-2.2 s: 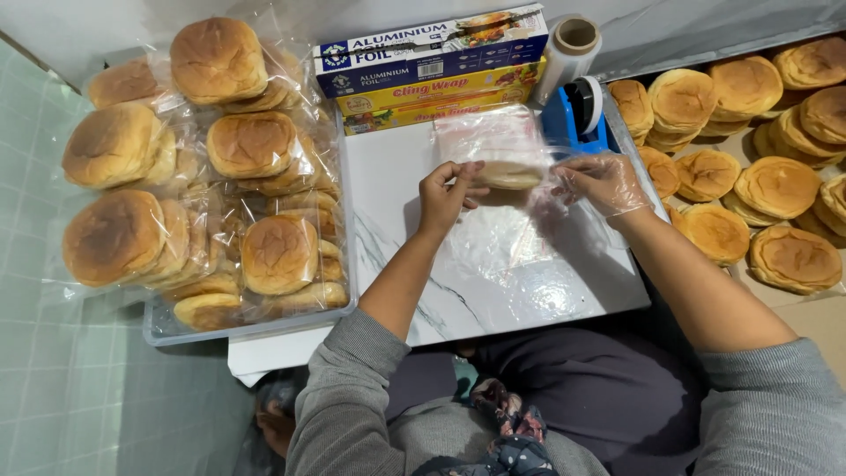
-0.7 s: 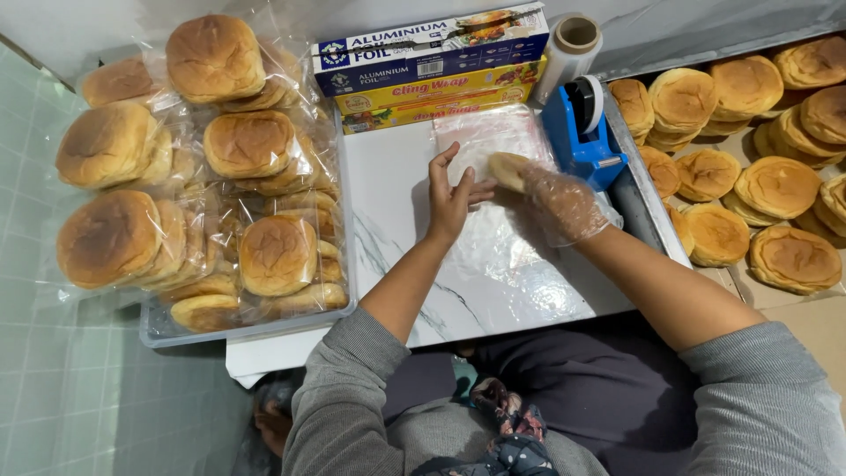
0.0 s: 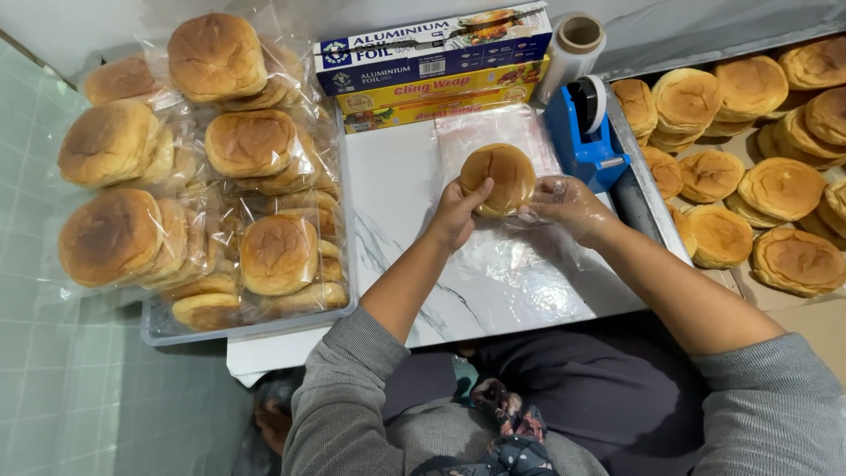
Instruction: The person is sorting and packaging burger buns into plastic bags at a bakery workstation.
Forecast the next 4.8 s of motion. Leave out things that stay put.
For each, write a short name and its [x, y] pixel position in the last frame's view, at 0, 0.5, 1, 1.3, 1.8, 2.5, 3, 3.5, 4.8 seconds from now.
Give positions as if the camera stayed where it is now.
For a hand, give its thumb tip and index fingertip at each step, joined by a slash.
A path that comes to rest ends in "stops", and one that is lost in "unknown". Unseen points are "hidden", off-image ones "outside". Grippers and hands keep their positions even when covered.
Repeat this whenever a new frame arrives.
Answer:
burger bun in clear plastic bag: [497, 180] [520, 230] [525, 244] [529, 242] [302, 238] [289, 241] [280, 243] stops
left hand: [492, 180]/[491, 168] [523, 226]/[525, 193] [523, 254]/[536, 215] [524, 247]/[536, 212] [313, 251]/[220, 185] [278, 245]/[280, 213] [373, 251]/[357, 214] [522, 209]/[526, 168] [521, 188]/[503, 175]
right hand: [519, 213]/[519, 194] [552, 180]/[551, 161] [544, 195]/[541, 198] [569, 171]/[562, 178] [565, 161]/[562, 174] [555, 164]/[554, 181] [555, 175]/[550, 170] [538, 202]/[547, 183] [554, 170]/[557, 158]

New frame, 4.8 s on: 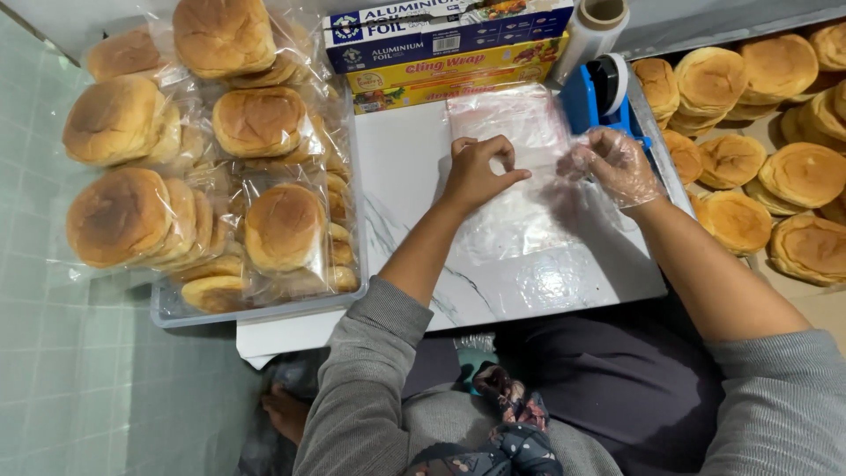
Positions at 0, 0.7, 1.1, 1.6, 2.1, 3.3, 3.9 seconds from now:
empty clear plastic bag: [526, 172] [540, 175] [541, 175] [556, 177] [569, 176] stops
left hand: [531, 177]/[513, 163] [518, 149]/[510, 143] [527, 162]/[512, 144] [530, 179]/[519, 168] [525, 177]/[529, 152] [513, 150]/[549, 158] [517, 151]/[533, 135]
right hand: [567, 159]/[569, 146] [572, 165]/[575, 158] [585, 164]/[571, 150] [602, 162]/[567, 138] [589, 159]/[549, 152] [614, 138]/[544, 136] [595, 157]/[533, 141]

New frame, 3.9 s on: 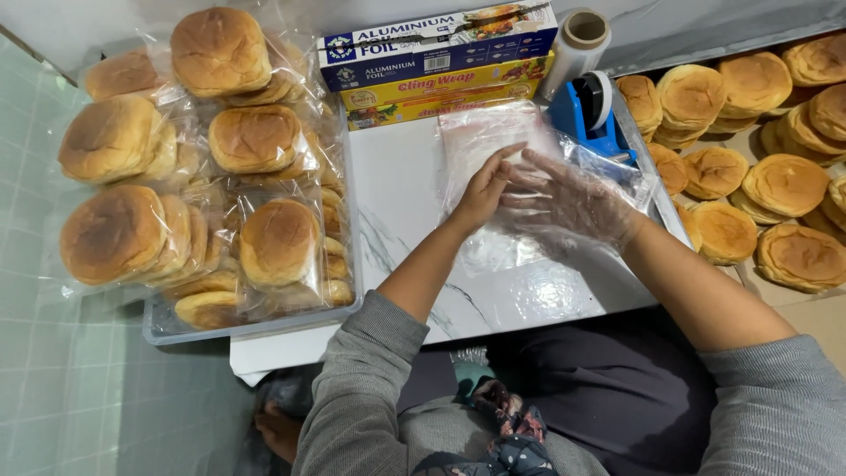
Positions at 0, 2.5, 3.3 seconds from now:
empty clear plastic bag: [562, 185] [531, 166] [525, 166]
wrinkled golden burger bun: [801, 257] [818, 190] [625, 124]
left hand: [506, 160]/[521, 145] [467, 144]/[491, 137] [469, 142]/[494, 140]
right hand: [581, 165]/[521, 151] [829, 118]/outside [640, 134]/[644, 99]

